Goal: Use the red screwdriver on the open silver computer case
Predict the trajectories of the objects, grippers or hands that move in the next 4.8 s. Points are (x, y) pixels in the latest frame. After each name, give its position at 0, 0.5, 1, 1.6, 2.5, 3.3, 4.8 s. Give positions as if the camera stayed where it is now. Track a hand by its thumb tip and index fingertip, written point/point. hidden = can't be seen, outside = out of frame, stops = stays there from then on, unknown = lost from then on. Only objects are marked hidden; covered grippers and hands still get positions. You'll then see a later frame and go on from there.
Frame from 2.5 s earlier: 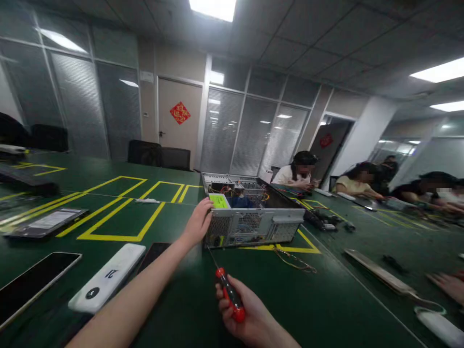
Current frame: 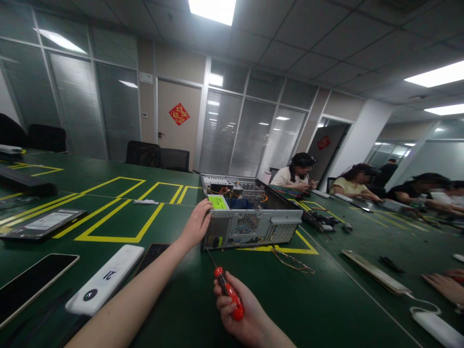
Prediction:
red and black screwdriver: (224, 284) (231, 268) (230, 268) (224, 265) (220, 262) (221, 263) (244, 281)
right hand: (226, 271)/(218, 281) (233, 256)/(223, 265) (231, 256)/(221, 265) (230, 265)/(215, 259) (236, 291)/(213, 259) (238, 294)/(216, 259) (245, 276)/(240, 290)

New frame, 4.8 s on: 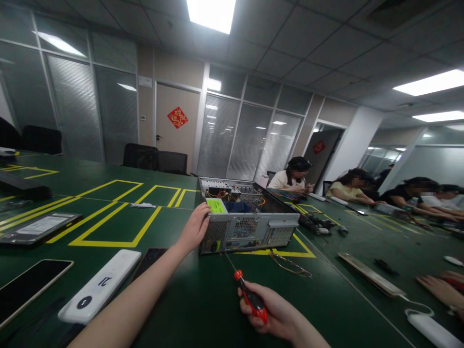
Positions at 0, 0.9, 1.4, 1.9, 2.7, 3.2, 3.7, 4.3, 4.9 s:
red and black screwdriver: (243, 285) (237, 293) (236, 292) (238, 289) (238, 294) (237, 294) (240, 286) (234, 292) (238, 289)
right hand: (244, 281)/(239, 294) (250, 320)/(235, 296) (248, 322)/(233, 293) (251, 327)/(236, 290) (251, 324)/(236, 295) (250, 323)/(235, 295) (244, 305)/(242, 299) (249, 322)/(235, 298) (248, 295)/(235, 292)

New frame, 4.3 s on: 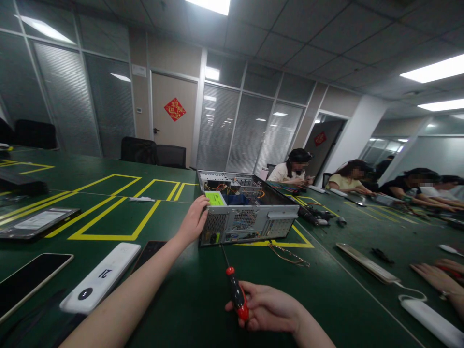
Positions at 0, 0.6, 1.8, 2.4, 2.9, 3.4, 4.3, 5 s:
red and black screwdriver: (233, 282) (237, 279) (240, 275) (235, 280) (235, 281) (234, 273) (229, 261) (231, 256)
right hand: (247, 309)/(234, 287) (247, 285)/(234, 282) (245, 281)/(241, 284) (244, 297)/(236, 283) (244, 298)/(237, 283) (246, 304)/(231, 277) (237, 282)/(225, 263) (235, 258)/(232, 260)

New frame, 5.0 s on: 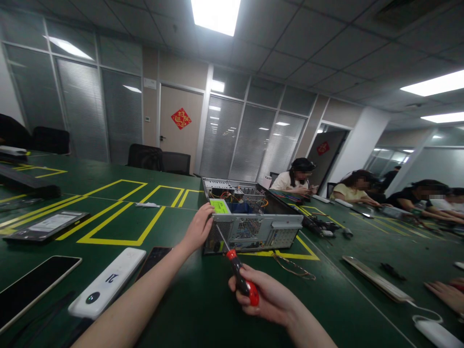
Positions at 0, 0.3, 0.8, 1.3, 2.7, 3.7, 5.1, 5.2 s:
red and black screwdriver: (236, 265) (229, 266) (234, 264) (234, 265) (233, 268) (235, 265) (247, 289) (246, 290)
right hand: (240, 267)/(236, 269) (236, 263)/(222, 269) (240, 261)/(230, 271) (238, 260)/(231, 272) (235, 259)/(228, 270) (236, 258)/(232, 267) (249, 280)/(239, 286) (248, 280)/(239, 286)

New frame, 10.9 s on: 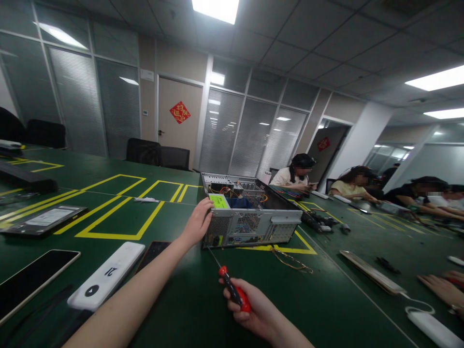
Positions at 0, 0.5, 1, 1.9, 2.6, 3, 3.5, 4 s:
red and black screwdriver: (228, 281) (223, 286) (220, 286) (217, 286) (214, 289) (215, 282) (207, 287) (215, 283)
right hand: (230, 276)/(223, 281) (222, 281)/(221, 287) (224, 292)/(217, 288) (218, 284)/(211, 285) (218, 293)/(207, 286) (217, 296)/(209, 295) (215, 303)/(203, 293) (218, 291)/(213, 296)

